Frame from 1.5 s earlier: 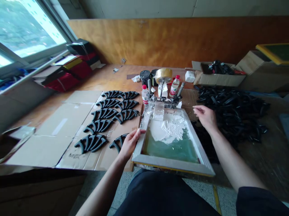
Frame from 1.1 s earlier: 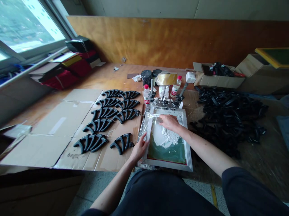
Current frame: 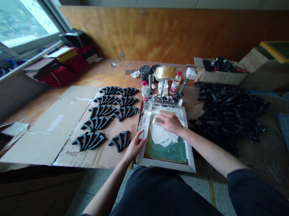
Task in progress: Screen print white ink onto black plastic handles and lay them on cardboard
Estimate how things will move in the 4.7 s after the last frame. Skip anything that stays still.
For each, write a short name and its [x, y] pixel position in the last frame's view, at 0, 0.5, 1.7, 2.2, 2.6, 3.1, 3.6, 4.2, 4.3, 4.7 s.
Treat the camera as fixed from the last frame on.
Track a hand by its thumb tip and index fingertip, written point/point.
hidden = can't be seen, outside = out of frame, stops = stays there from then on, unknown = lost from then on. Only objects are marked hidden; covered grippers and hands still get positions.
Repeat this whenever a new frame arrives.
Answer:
aluminium screen printing frame: [167, 136] [185, 109] [185, 105] stops
ink-covered squeegee: [159, 119] [163, 93] stops
white wiping tissue: hidden hidden hidden [180, 102] [177, 114] [170, 137] [152, 140] [156, 142] [157, 146] [150, 138]
black plastic handle: hidden [163, 134] [147, 138] [151, 139] [153, 140] [150, 145] [147, 152] [148, 148] [149, 147] [150, 151]
left hand: [146, 138]/[144, 131] [137, 104]/[144, 102] [153, 143]/[152, 146] [149, 149]/[152, 150] [156, 144]/[151, 147] [151, 152]/[148, 152] [148, 155]/[146, 156] stops
right hand: [158, 125]/[157, 119] [172, 125]/[176, 125] [183, 122]/[181, 122] [182, 102]/[182, 104] unknown

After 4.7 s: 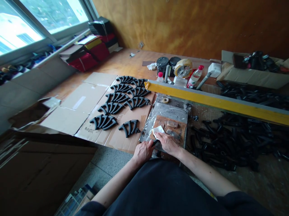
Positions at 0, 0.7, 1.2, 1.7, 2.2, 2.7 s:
aluminium screen printing frame: [205, 100] [205, 100] [205, 100] [188, 128] [182, 130] [183, 130]
ink-covered squeegee: [180, 82] [180, 82] [180, 82] [180, 82] [172, 108] [182, 115]
white wiping tissue: [158, 131] [227, 139] [191, 137] hidden hidden hidden
black plastic handle: [155, 143] [184, 139] hidden hidden hidden hidden
left hand: [154, 146]/[152, 147] [183, 146]/[181, 141] [149, 99]/[154, 93] [152, 131]/[157, 136] [150, 138]/[155, 142] [149, 137]/[154, 143]
right hand: [160, 139]/[154, 137] [236, 139]/[238, 137] [199, 135]/[199, 134] [209, 103]/[208, 100] [170, 113]/[174, 110] [180, 121]/[183, 117]

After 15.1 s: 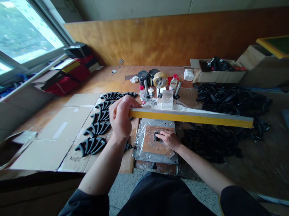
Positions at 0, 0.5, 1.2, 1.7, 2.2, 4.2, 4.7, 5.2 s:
aluminium screen printing frame: [181, 114] [172, 120] [164, 139] [163, 139] [163, 138] [179, 109] [179, 109] [167, 139]
ink-covered squeegee: [167, 100] [167, 100] [162, 121] [156, 130] [156, 137] [159, 95] stops
black plastic handle: [160, 137] [159, 135] hidden hidden hidden [111, 150] [108, 153] [108, 153]
left hand: [127, 98]/[135, 111] [108, 106]/[135, 119] [142, 146]/[144, 148] [143, 145]/[145, 146] [143, 145]/[143, 148] [117, 147]/[118, 155] [129, 117]/[133, 119] [135, 135]/[140, 133]
right hand: [160, 137]/[157, 136] [152, 145]/[149, 137] [163, 124]/[163, 122] [156, 132]/[156, 132] [161, 139]/[158, 140] [190, 131]/[186, 125] [160, 137]/[162, 136] unknown

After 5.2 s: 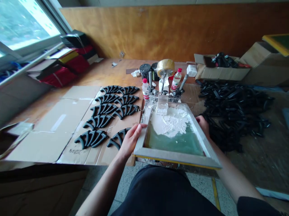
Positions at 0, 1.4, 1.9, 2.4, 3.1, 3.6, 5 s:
aluminium screen printing frame: [173, 131] [176, 126] [187, 100] [187, 100] [187, 100] [187, 100] [177, 122]
black plastic handle: [113, 143] [113, 143] [113, 143] [113, 143] [112, 141] [111, 133] [113, 126]
black plastic handle: hidden hidden [159, 128] [109, 151] [109, 146] [109, 135] [109, 128]
black plastic handle: [118, 139] [118, 139] [118, 139] [118, 139] [118, 135] [118, 130] [117, 124]
black plastic handle: [123, 134] [123, 134] [123, 134] [123, 134] [124, 133] [125, 129] [122, 122]
left hand: [141, 126]/[145, 125] [134, 118]/[144, 118] [159, 131]/[164, 134] [112, 146]/[118, 151] [130, 142]/[124, 136] [131, 136]/[127, 131] [138, 116]/[145, 117]

